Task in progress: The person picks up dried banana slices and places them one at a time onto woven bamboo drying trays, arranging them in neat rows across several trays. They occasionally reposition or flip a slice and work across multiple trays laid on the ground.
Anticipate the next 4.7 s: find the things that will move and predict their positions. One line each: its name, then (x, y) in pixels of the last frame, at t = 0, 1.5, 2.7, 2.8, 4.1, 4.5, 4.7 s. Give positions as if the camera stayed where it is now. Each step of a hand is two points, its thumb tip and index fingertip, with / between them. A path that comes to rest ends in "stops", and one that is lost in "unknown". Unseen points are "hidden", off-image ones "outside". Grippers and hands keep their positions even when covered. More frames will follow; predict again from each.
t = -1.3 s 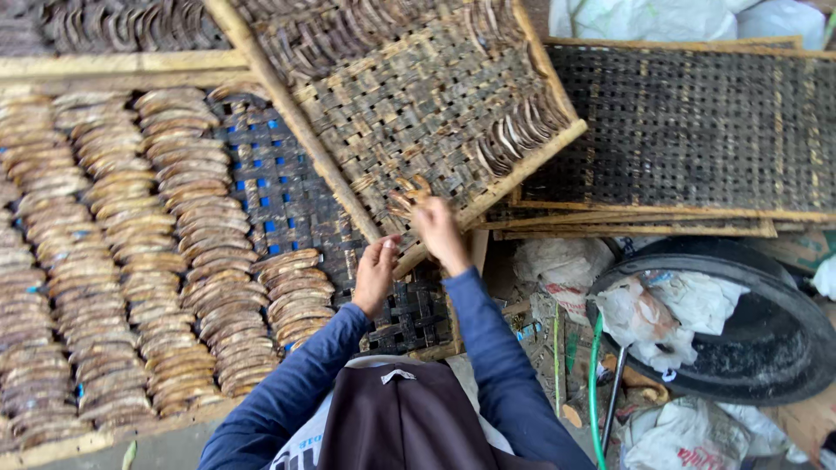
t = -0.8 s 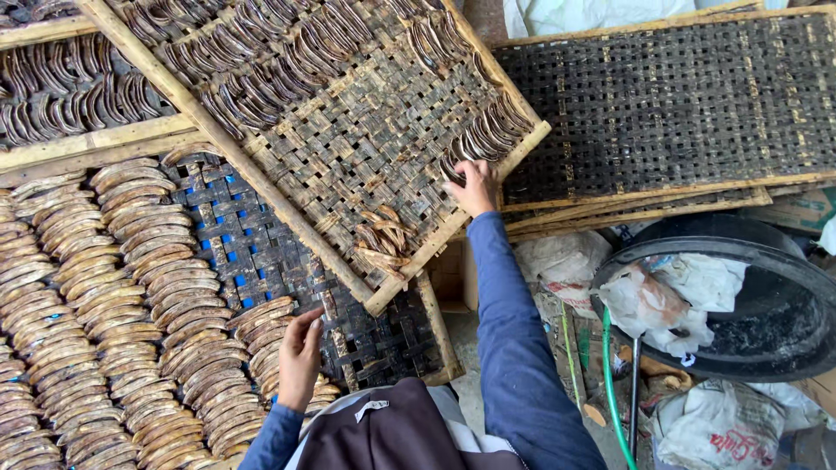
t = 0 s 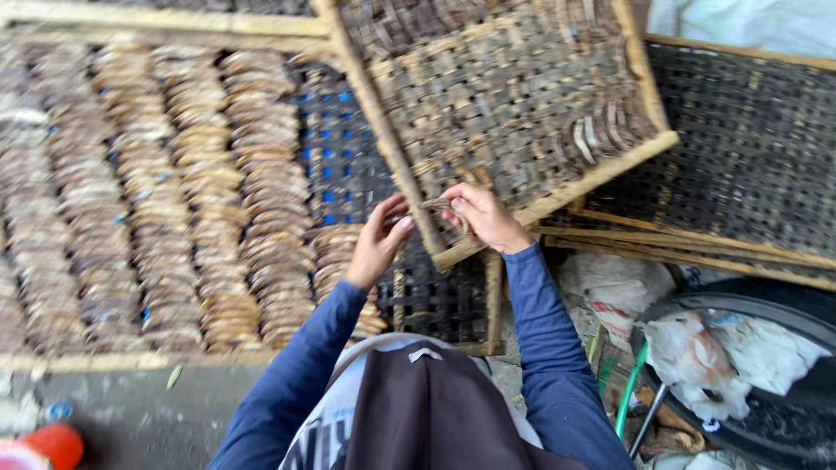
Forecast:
dried banana slice: (441, 204) (331, 225) hidden hidden hidden hidden hidden
dried banana slice: (583, 141) (563, 155) (349, 199) (350, 199) (333, 220) hidden hidden
dried banana slice: hidden hidden (588, 138) (588, 138) (586, 131) (360, 177) (333, 184)
left hand: (405, 224)/(402, 203) (290, 260)/(288, 250) (342, 197)/(343, 192) (345, 198)/(344, 195) (326, 244)/(325, 239) (349, 192)/(343, 167) (343, 189)/(339, 176)
right hand: (454, 202)/(445, 199) (543, 163)/(557, 154) (368, 196)/(364, 191) (371, 197)/(366, 193) (581, 134)/(594, 128) (389, 182)/(381, 174) (362, 180)/(356, 171)

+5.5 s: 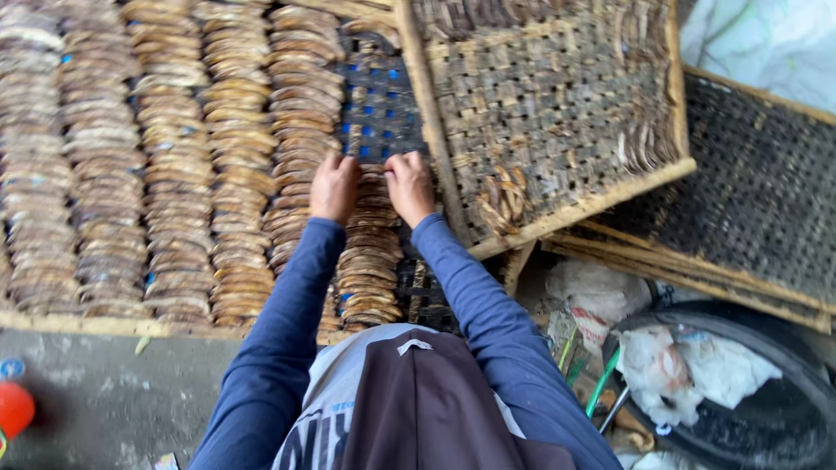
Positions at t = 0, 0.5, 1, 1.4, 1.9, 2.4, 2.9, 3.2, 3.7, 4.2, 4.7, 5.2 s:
dried banana slices: (624, 149) (624, 149) (605, 162) (619, 143) (355, 160) (365, 143) (364, 143) (359, 142) (356, 141) (370, 161) stops
dried banana slices: hidden hidden hidden hidden (652, 139) (652, 139) (652, 139) (652, 139) (652, 139) (652, 139) (643, 160) (647, 155)
left hand: (353, 170)/(353, 168) (313, 218)/(310, 210) (302, 250)/(301, 242) (338, 230)/(338, 222) (355, 167)/(351, 149) (357, 155)/(352, 147) (351, 158)/(343, 150) (355, 158)/(353, 144) (355, 159)/(359, 150) (325, 175)/(326, 172) (291, 193)/(290, 193) (296, 194)/(294, 190)
right hand: (389, 172)/(389, 168) (540, 159)/(557, 150) (592, 177)/(598, 173) (607, 152)/(612, 142) (374, 164)/(370, 157) (391, 146)/(393, 135) (392, 147)/(392, 131) (393, 151)/(384, 143) (410, 159)/(403, 157) (638, 169)/(656, 168) (607, 183)/(624, 170) (631, 181)/(637, 164)

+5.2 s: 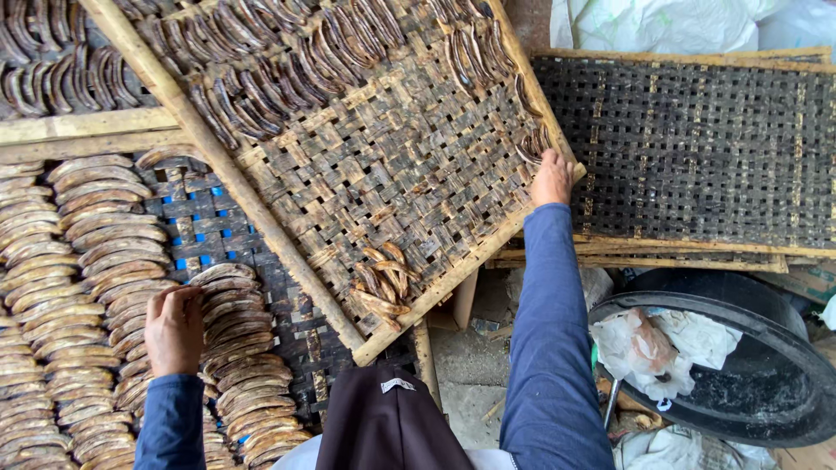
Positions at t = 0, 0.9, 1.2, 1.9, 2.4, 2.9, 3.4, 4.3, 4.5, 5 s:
dried banana slices: (534, 153) (517, 147) (286, 215) (209, 234) (229, 250) (219, 255) stops
dried banana slice: hidden hidden (539, 140) (539, 140) (541, 148) (542, 154) (538, 153) (545, 149) (553, 144) (280, 175)
left hand: (198, 295)/(194, 291) (208, 287)/(203, 283) (190, 259)/(185, 257) (232, 241)/(232, 236) (219, 255)/(218, 246) (170, 280)/(171, 278) (149, 288)/(151, 285) (165, 278)/(165, 274) (170, 273)/(169, 268) (172, 234)/(170, 228)
right hand: (544, 170)/(544, 152) (525, 158)/(521, 149) (343, 216)/(334, 208) (266, 210)/(257, 198) (279, 243)/(275, 233) (524, 166)/(547, 160) (532, 162)/(534, 152) (539, 158)/(546, 146) (550, 146)/(553, 138) (330, 171)/(326, 163)

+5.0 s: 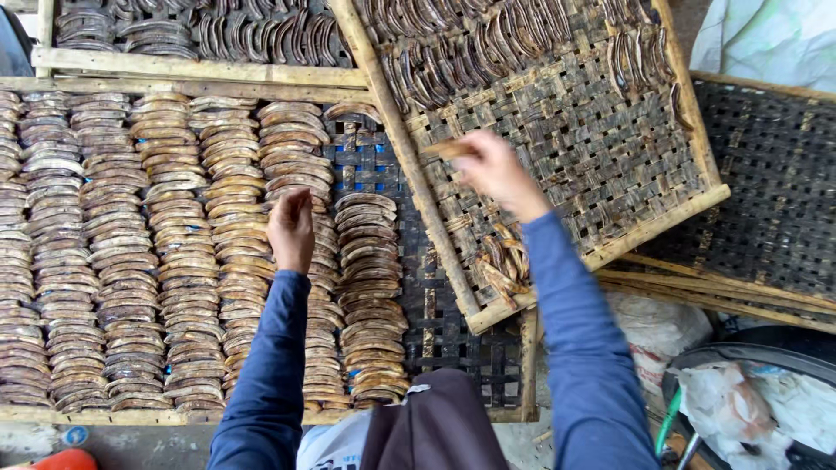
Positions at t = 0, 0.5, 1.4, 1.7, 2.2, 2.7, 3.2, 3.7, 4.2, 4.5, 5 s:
dried banana slice: (448, 150) (354, 184) (376, 192) (376, 192) (376, 192) (376, 192) (376, 192) hidden hidden hidden hidden
curved dried banana slice: (678, 107) (678, 107) hidden hidden (660, 117) (684, 119) (364, 160) (350, 171) (365, 186) stops
dried banana slices: hidden hidden hidden hidden (658, 62) (658, 62) (658, 62) (658, 62) (658, 62) (646, 77) (634, 79)
left hand: (309, 194)/(308, 189) (366, 194)/(372, 184) (360, 203)/(367, 192) (331, 207)/(343, 197) (295, 218)/(301, 211) (301, 215)/(306, 207) (308, 183)/(307, 177) (351, 190)/(354, 177) (299, 225)/(299, 219) (247, 274)/(246, 266) (249, 283)/(248, 276)
right hand: (458, 161)/(455, 154) (384, 184)/(390, 169) (428, 198)/(427, 188) (603, 164)/(614, 157) (638, 136)/(649, 124) (665, 130)/(671, 129) (383, 163)/(377, 164) (378, 170)/(371, 163) (544, 116)/(560, 102) (621, 90)/(649, 81) (630, 104)/(624, 89)

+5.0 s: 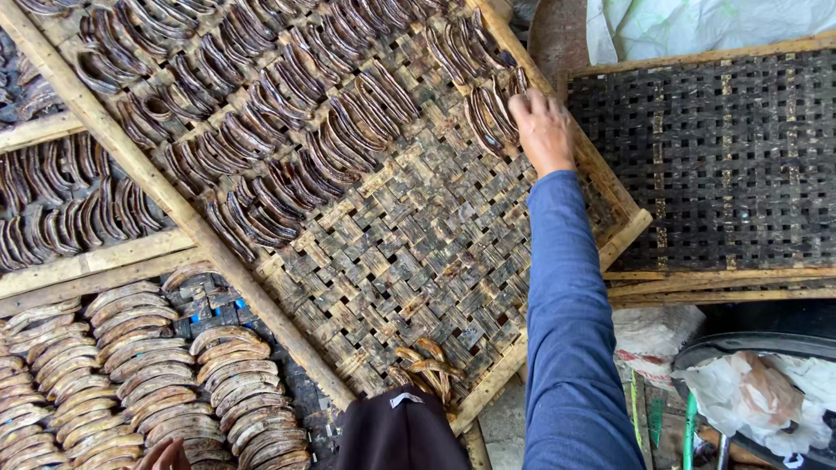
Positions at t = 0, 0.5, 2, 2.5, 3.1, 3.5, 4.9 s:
dried banana slices: (519, 94) (525, 88) (218, 279) (218, 278) (236, 282) stops
dried banana slices: hidden hidden (316, 147) (316, 147) (316, 147) (316, 147) (220, 223)
left hand: (188, 422)/(183, 418) (190, 424)/(187, 421) (246, 267)/(232, 255) (244, 265)/(243, 260) (237, 288)/(235, 280) (200, 403)/(192, 394) (235, 323)/(229, 312)
right hand: (530, 111)/(520, 99) (532, 104)/(533, 96) (284, 247)/(281, 242) (284, 241)/(275, 236) (307, 208)/(308, 204) (412, 133)/(425, 118) (285, 195)/(289, 183)

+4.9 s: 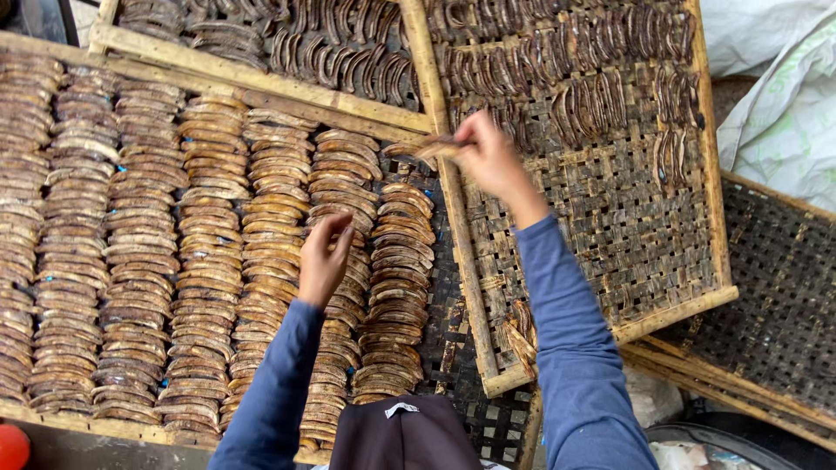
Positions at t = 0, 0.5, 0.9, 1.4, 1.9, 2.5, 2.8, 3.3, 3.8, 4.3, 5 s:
light woven bamboo tray: (568, 137) (568, 137) (568, 137) (568, 137) (568, 137) (568, 137) (568, 137) (568, 137) (568, 137) (568, 137) (608, 101)
dried banana slices: (428, 148) (399, 181) (407, 179) (407, 179) (407, 179) (407, 179) hidden hidden hidden hidden hidden
dried banana slices: (517, 127) (517, 127) (517, 127) (517, 127) (516, 132) (419, 143) (401, 155) (406, 159) (431, 175) stops
left hand: (352, 230)/(349, 218) (383, 194)/(387, 186) (374, 205)/(375, 195) (359, 238)/(358, 230) (374, 233)/(373, 223) (371, 191)/(370, 186) (373, 177)/(372, 162) (382, 176)/(386, 169) (362, 186)/(363, 181) (397, 336)/(398, 330) (372, 310)/(375, 300)
right hand: (454, 150)/(465, 143) (431, 178)/(422, 171) (447, 178)/(446, 174) (511, 148)/(516, 140) (522, 146)/(516, 141) (446, 146)/(445, 145) (416, 166)/(413, 145) (420, 172)/(418, 165) (519, 271)/(519, 261) (555, 334)/(544, 338) (608, 308)/(617, 299)

